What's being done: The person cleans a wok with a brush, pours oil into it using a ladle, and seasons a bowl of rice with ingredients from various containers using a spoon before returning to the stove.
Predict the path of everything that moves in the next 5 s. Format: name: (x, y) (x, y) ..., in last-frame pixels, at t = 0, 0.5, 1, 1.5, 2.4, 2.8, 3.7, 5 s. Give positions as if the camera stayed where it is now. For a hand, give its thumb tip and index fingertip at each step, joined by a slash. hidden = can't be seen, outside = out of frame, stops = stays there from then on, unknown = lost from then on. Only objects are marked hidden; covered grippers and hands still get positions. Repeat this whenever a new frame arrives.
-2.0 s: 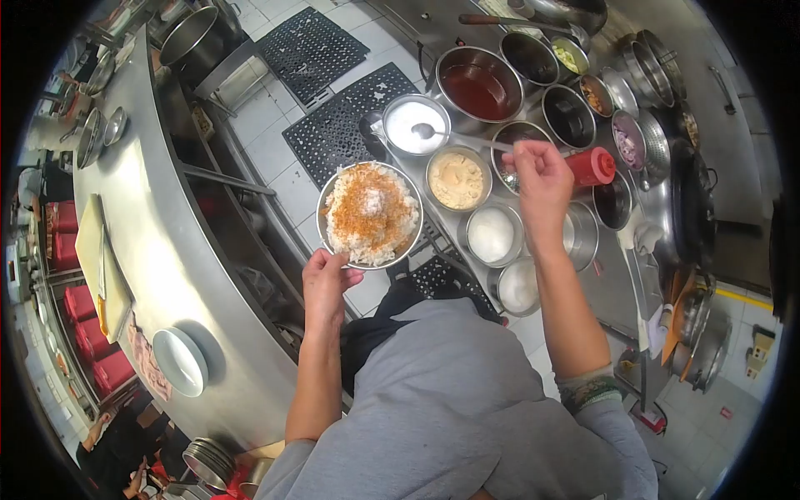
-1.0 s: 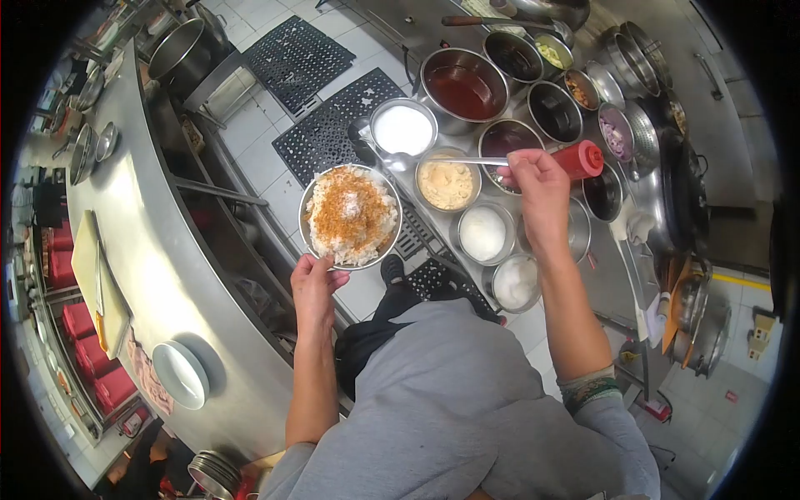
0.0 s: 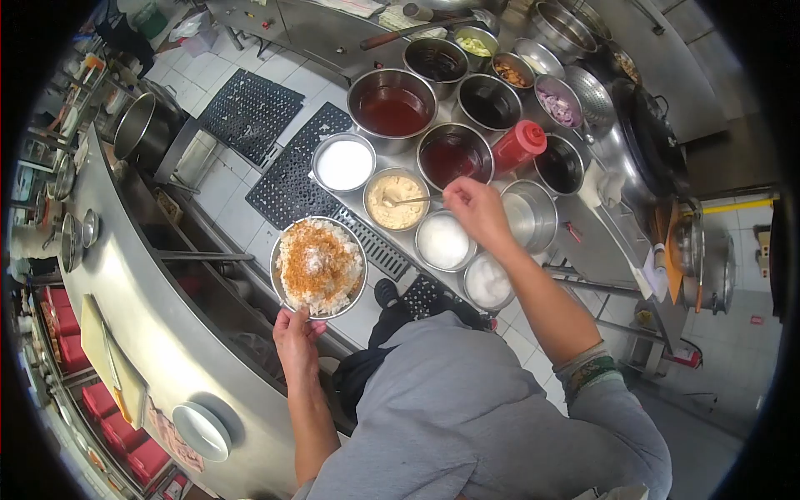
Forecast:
metal bowl of seasoned rice: (319, 266) (323, 265) (337, 259) (336, 260) (369, 271) (392, 277) (620, 156) (574, 90)
long metal seasoning spoon: (420, 200) (438, 197) (461, 215) (473, 259) (482, 252) (470, 253) stops
left hand: (301, 305)/(301, 312) (308, 303)/(308, 311) (318, 299)/(318, 306) (315, 298)/(314, 305) (342, 308)/(340, 315) (358, 315)/(355, 322) (612, 175)/(609, 173) (574, 102)/(568, 109)
right hand: (451, 195)/(450, 193) (483, 191)/(480, 191) (510, 229)/(509, 226) (508, 268)/(506, 270) (516, 263)/(517, 261) (505, 266)/(509, 259) (640, 319)/(637, 317) (628, 300)/(624, 301)

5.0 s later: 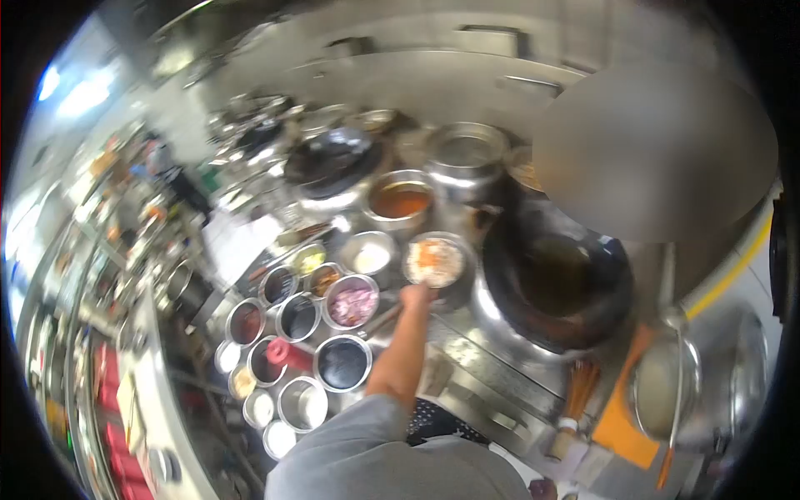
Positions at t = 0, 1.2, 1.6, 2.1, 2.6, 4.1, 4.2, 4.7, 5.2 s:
pale blue ceramic bowl: (160, 461) (160, 461) (160, 461) (157, 459) (170, 475) (187, 489) stops
left hand: (425, 279)/(426, 287) (254, 462)/(241, 445) (177, 463)/(165, 459) (172, 467)/(160, 464) (187, 482)/(186, 483) outside outside (400, 398)/(395, 385) (395, 340)/(387, 322)
right hand: (531, 486)/(531, 486) (473, 467)/(474, 468) (439, 488)/(441, 489) (426, 490)/(430, 494) (419, 485)/(422, 491) (502, 495)/(502, 496) (502, 496)/(501, 498) (495, 492)/(494, 490) (559, 455)/(585, 435)

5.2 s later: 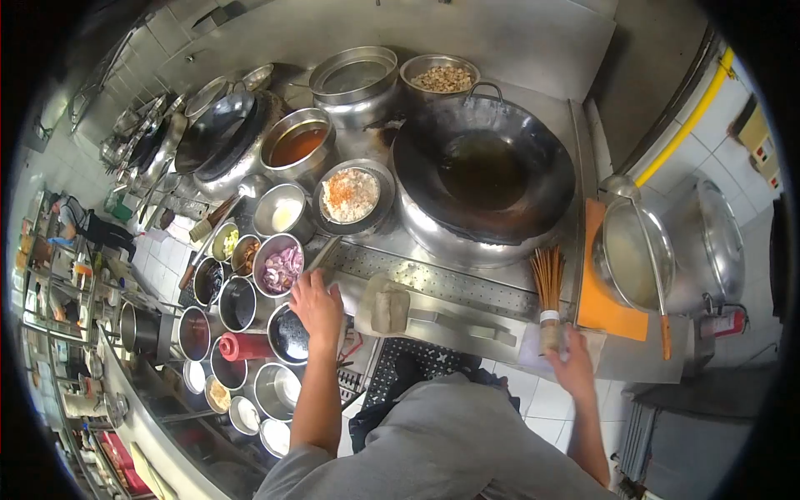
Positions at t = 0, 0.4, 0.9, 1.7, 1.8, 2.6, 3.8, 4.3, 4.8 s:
bamboo wok brush: (549, 300) (546, 298) (373, 246) (568, 292) (571, 324) (554, 305) stops
metal ladle with wooden handle: (650, 260) (650, 260) (650, 260) (650, 260) (650, 260) (646, 256) (529, 205) (531, 205) (537, 199)
left hand: (336, 289)/(321, 272) (318, 292)/(305, 275) (325, 289)/(314, 270) (390, 311)/(369, 292) (401, 309)/(386, 295) (499, 267)/(490, 236) (392, 336)/(393, 336) (391, 277)/(387, 264) (503, 250)/(492, 240)
right hand: (554, 351)/(573, 324) (558, 345)/(568, 308) (388, 259)/(389, 258) (586, 320)/(588, 316) (592, 340)/(593, 334) (652, 322)/(660, 312) (539, 268)/(541, 248) (538, 267)/(541, 246) (546, 265)/(553, 240)

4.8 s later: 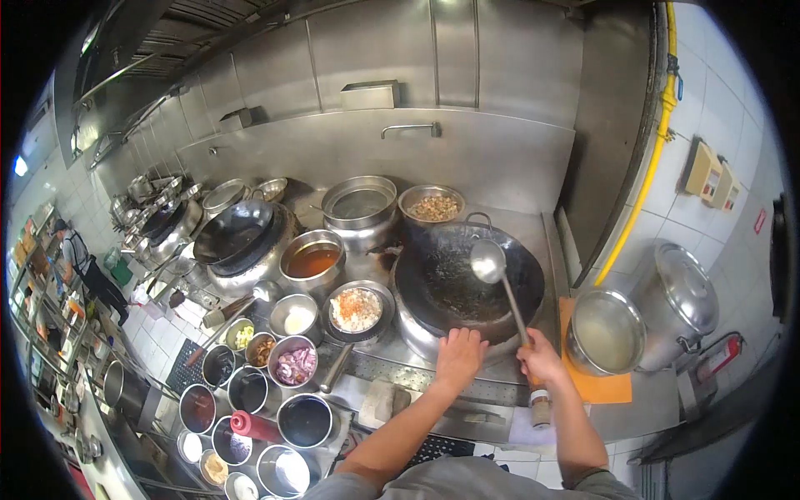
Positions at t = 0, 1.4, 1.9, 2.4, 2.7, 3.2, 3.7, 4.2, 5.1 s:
metal ladle with wooden handle: (512, 304) (511, 289) (493, 242) (474, 197) (462, 172) (494, 316) (500, 310) (498, 319) (526, 316)
left hand: (486, 345)/(477, 339) (310, 458)/(306, 443) unknown

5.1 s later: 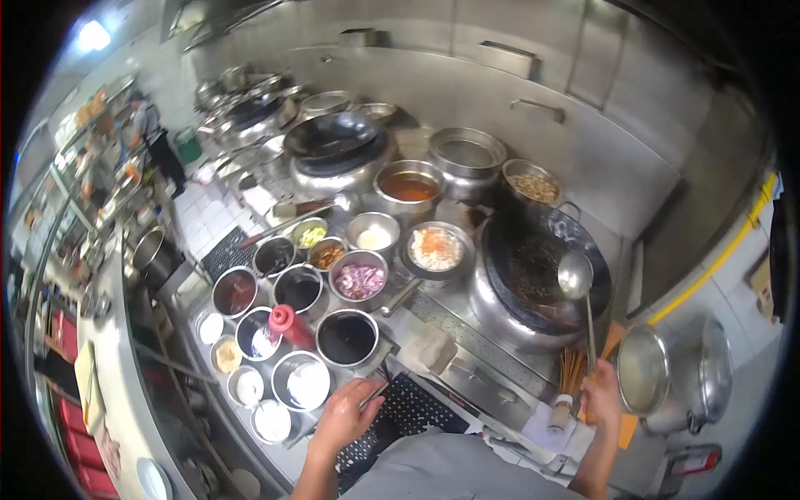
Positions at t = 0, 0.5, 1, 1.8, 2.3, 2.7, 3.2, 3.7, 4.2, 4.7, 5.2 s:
metal ladle with wooden handle: (588, 320) (589, 318) (584, 315) (586, 307) (647, 364) (644, 379) stops
folded gray cloth: (432, 349) (432, 349) (432, 349) (432, 349) (432, 349) (432, 349) (440, 340) (420, 396) (454, 413) (459, 426) (444, 439)
left hand: (385, 400)/(385, 384) (390, 399)/(391, 383) (399, 393)/(400, 376) (423, 390)/(428, 375) (459, 403)/(462, 388) (487, 408)/(487, 395) (452, 349)/(430, 328) (410, 380)/(425, 377) (437, 413)/(444, 397) (451, 422)/(449, 405) (457, 445)/(455, 428)
right hand: (585, 378)/(593, 359) (582, 371)/(592, 350) (579, 367)/(588, 346) (590, 385)/(599, 361) (643, 427)/(653, 402) (658, 416)/(671, 400) (518, 435)/(519, 418) (490, 454)/(499, 434) (456, 429)/(469, 414) (460, 432)/(473, 420) (452, 455)/(445, 438)

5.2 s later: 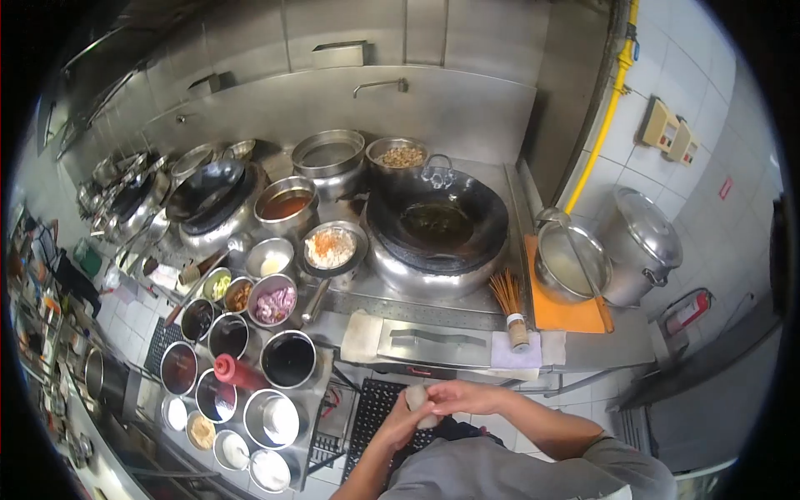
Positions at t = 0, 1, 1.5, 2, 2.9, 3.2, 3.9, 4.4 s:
metal ladle with wooden handle: (580, 266) (580, 266) (578, 261) (550, 225) (467, 243) (495, 242) (482, 252) (493, 251)
folded gray cloth: (420, 404) (477, 318) (372, 327) (378, 328) (368, 334) stops
left hand: (433, 401)/(425, 390) (476, 327)/(470, 306) (389, 326)/(370, 324) (381, 327)/(361, 324) (394, 368)/(381, 351) (382, 377)/(371, 363) (378, 369)/(365, 356) (355, 382)/(344, 366)
right hand: (434, 412)/(420, 402) (528, 340)/(522, 328) (593, 305)/(601, 287) (561, 278)/(563, 277) (489, 262)/(484, 256) (503, 278)/(499, 269) (507, 279)/(498, 268) (510, 280)/(507, 264)

